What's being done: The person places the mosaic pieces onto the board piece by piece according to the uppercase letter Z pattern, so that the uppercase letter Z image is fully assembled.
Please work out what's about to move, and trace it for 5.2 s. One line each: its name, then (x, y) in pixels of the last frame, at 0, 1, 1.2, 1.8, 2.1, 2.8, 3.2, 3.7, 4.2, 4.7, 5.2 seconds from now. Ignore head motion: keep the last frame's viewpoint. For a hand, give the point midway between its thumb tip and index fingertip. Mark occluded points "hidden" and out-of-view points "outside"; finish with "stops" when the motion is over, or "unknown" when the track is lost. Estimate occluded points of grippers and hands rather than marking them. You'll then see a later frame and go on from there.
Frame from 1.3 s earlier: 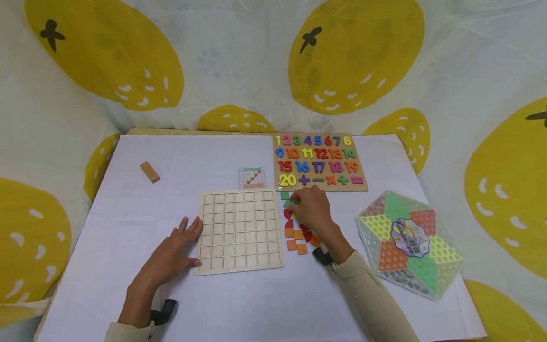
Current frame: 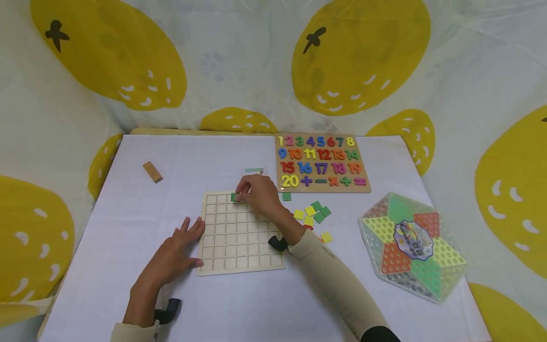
green square mosaic tile: (234, 198) (222, 199) stops
green square mosaic tile: (286, 197) (286, 197) (286, 197) (286, 197) (286, 198) (285, 200) (283, 200) (255, 197) (233, 199) stops
right hand: (241, 196) (231, 195) (244, 193) (290, 195) (292, 199) (291, 200) (290, 199) (262, 195) (239, 196) (238, 197) (262, 198)

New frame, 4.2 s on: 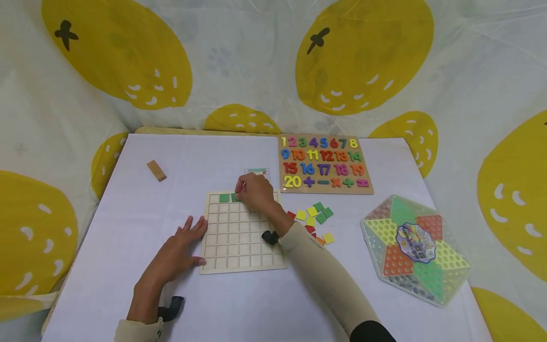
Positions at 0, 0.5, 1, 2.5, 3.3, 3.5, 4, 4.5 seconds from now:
green square mosaic tile: (319, 206) (319, 206) (319, 206) (308, 201) (251, 199) (246, 198) stops
right hand: (242, 195) (240, 196) (264, 198) (315, 199) (258, 197) (252, 197) stops

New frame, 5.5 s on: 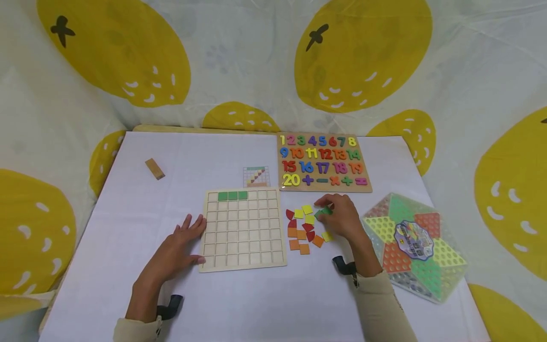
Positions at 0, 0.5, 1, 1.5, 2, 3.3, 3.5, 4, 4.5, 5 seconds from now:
green square mosaic tile: (319, 215) (320, 215) (302, 204) (265, 197) (252, 195) stops
green square mosaic tile: (326, 211) (326, 211) (326, 211) (326, 211) (326, 211) (326, 211) (326, 211) (329, 220) (309, 211) (277, 201)
right hand: (322, 211) (326, 215) (310, 203) (274, 195) (259, 194) (319, 207) (331, 212) (336, 219) (314, 208) (283, 197)

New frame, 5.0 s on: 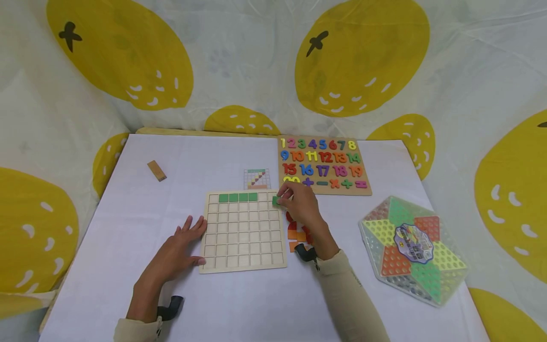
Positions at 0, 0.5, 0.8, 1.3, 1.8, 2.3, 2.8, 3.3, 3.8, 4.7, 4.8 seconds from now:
green square mosaic tile: (277, 201) (261, 197) stops
red quarter-circle mosaic tile: (289, 217) (289, 217) (289, 217) (289, 217) (289, 215) (282, 210) (264, 207) stops
right hand: (283, 199) (269, 194) (269, 195) (286, 204) (294, 218) (287, 210) (268, 206) (266, 202) (276, 200) (305, 222) (305, 220)

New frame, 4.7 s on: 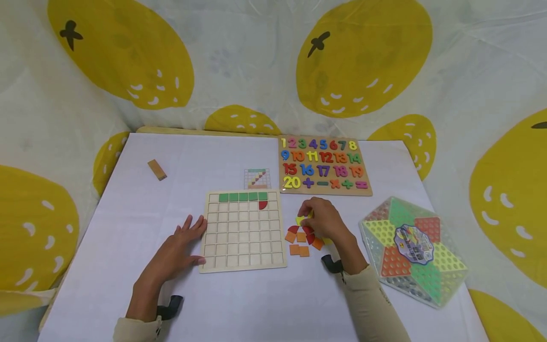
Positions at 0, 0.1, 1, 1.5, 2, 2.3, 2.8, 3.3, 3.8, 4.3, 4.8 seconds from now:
yellow square mosaic tile: (301, 220) (301, 220) (263, 206) (253, 206) stops
red quarter-circle mosaic tile: (293, 229) (293, 229) (293, 229) (293, 229) (293, 229) (293, 229) (293, 229) (293, 229) (295, 230) (279, 223) (257, 216)
right hand: (305, 222) (305, 221) (270, 205) (259, 206) (259, 206) (259, 207) (282, 208) (299, 229) (299, 234) (281, 223) (261, 215)

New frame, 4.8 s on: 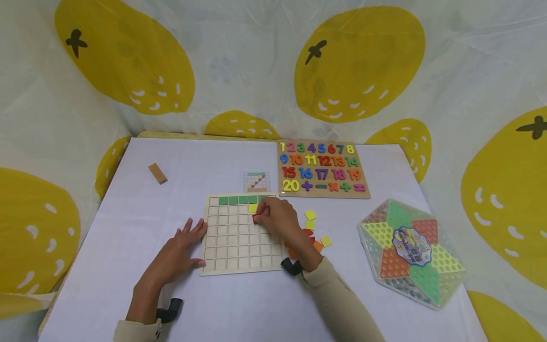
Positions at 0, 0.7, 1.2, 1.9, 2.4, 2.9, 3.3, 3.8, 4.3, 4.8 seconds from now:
yellow square mosaic tile: (310, 216) (310, 216) (310, 215) (311, 215) (300, 214) (267, 213) (245, 217) stops
right hand: (261, 217) (256, 217) (277, 214) (317, 215) (308, 212) (274, 212) (253, 217) (249, 218) (266, 221) (305, 231)

